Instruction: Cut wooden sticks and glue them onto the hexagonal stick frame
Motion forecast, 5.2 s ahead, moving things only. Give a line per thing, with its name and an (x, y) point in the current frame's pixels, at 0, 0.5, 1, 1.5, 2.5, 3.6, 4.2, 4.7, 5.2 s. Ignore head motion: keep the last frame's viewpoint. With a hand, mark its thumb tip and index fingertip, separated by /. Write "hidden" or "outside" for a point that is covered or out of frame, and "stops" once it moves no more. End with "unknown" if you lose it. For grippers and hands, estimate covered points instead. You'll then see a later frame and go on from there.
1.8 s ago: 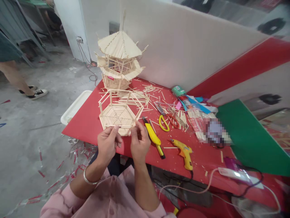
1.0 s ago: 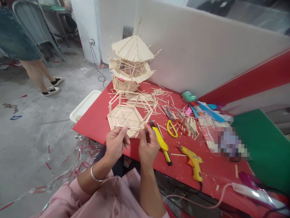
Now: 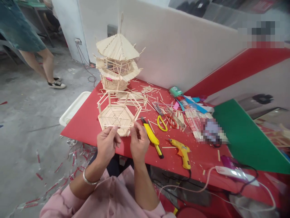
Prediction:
thin wooden stick: (120, 126) (123, 145) (120, 135) (120, 128) stops
left hand: (117, 125)/(119, 130) (125, 143)/(123, 152) (122, 140)/(123, 143) (121, 127)/(123, 131) (121, 126)/(122, 130) (121, 125)/(122, 134) (122, 126)/(122, 132) (121, 125)/(121, 135) (121, 125)/(120, 137)
right hand: (132, 127)/(132, 122) (127, 145)/(129, 137) (134, 135)/(131, 135) (129, 130)/(131, 121) (130, 127)/(128, 123) stops

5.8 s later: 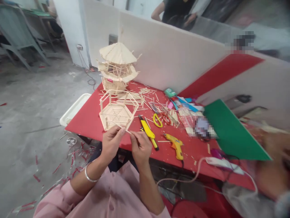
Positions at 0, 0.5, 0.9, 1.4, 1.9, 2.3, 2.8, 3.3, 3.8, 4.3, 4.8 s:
thin wooden stick: (126, 131) (131, 141) (132, 144) (130, 144) (129, 142) (134, 147) (142, 158) (140, 166) (139, 164) stops
yellow utility knife: (147, 128) (147, 128) (148, 126) (137, 123) stops
black and yellow snips: (154, 143) (154, 143) (154, 143) (145, 131) (147, 138) (168, 163) (152, 171) (148, 172) (147, 173) (145, 171) (145, 168)
left hand: (125, 128)/(125, 133) (134, 146)/(134, 137) (134, 150)/(133, 145) (131, 149)/(131, 143) (131, 146)/(131, 140) (140, 152)/(136, 146) (148, 165)/(146, 159) (148, 172)/(145, 170) (142, 169)/(142, 172) (139, 167)/(142, 169) (142, 166)/(140, 166)
right hand: (132, 135)/(129, 132) (155, 141)/(152, 137) (146, 129)/(149, 129) (137, 135)/(145, 130) (145, 149)/(155, 137) (164, 174)/(148, 156) (147, 196)/(148, 164) (149, 197)/(154, 161) (147, 196)/(151, 162) (145, 195)/(148, 164) (143, 190)/(145, 163)

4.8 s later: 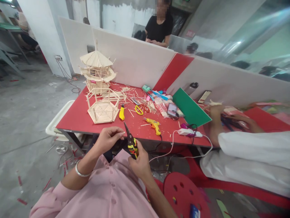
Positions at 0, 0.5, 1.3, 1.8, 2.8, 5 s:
thin wooden stick: (122, 133) (117, 125) (114, 130) (114, 125) (108, 116) hidden
black and yellow snips: (131, 142) (134, 129) (132, 126) stops
left hand: (125, 134)/(124, 136) (119, 126)/(118, 125) (111, 121)/(109, 123) (109, 120)/(112, 124) (106, 113)/(106, 116) unknown
right hand: (132, 158)/(131, 139) (133, 137)/(141, 127) (116, 138)/(114, 141) (119, 132)/(116, 136) (156, 127)/(158, 125) unknown

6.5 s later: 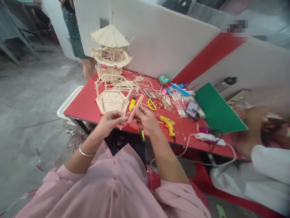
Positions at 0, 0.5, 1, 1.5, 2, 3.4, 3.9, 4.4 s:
thin wooden stick: (123, 120) (129, 117) (117, 106) (118, 104) (117, 102) (115, 101) stops
slim peach-colored tube: (136, 108) (164, 98) (164, 101) stops
left hand: (129, 119)/(123, 120) (134, 117)/(131, 119) (120, 104)/(118, 109) (117, 100)/(116, 106) (115, 98)/(114, 107) (112, 97)/(113, 105) stops
right hand: (134, 108)/(130, 111) (164, 101)/(166, 103) (132, 115)/(132, 110) (127, 105)/(127, 106) (126, 103)/(127, 102) (123, 102)/(123, 104) stops

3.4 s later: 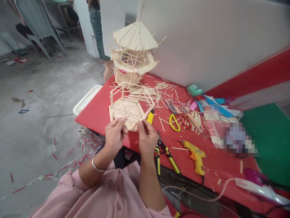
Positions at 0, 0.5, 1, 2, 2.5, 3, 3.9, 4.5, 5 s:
thin wooden stick: (129, 119) (128, 119) (128, 119) (127, 119) (126, 118) (127, 118) (125, 119) (121, 117) (121, 117)
yellow hot glue gun: (195, 153) (195, 153) (195, 153) (195, 153) (195, 153) (195, 150) (176, 127) (132, 106) (130, 106)
left hand: (127, 117)/(126, 124) (127, 116)/(125, 122) (126, 116)/(125, 122) (125, 115)/(124, 124) (125, 116)/(124, 122) (125, 115)/(124, 121) (124, 115)/(123, 123) (121, 114)/(123, 122) (121, 114)/(123, 122)
right hand: (139, 122)/(138, 121) (138, 122)/(138, 121) (137, 122)/(136, 121) (137, 122)/(136, 121) (136, 122)/(135, 121) (195, 155)/(199, 150) (157, 135)/(174, 138) (133, 114)/(140, 106) (134, 114)/(140, 105)

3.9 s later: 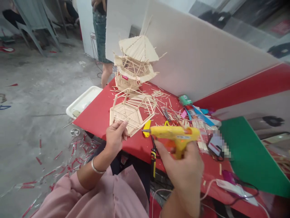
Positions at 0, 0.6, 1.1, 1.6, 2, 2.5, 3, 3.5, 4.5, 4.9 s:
yellow hot glue gun: (176, 135) (134, 113) (133, 113) (134, 113) (137, 114) (167, 129) (163, 129) (161, 130) (184, 159) (182, 163)
right hand: (159, 141)/(173, 144) (138, 120)/(145, 113) (139, 120)/(144, 113) (140, 120)/(145, 113) (142, 121)/(148, 115) (165, 134)/(174, 132) (167, 135)/(172, 131) (167, 139)/(171, 130) (180, 160)/(187, 167) (149, 140)/(155, 131)

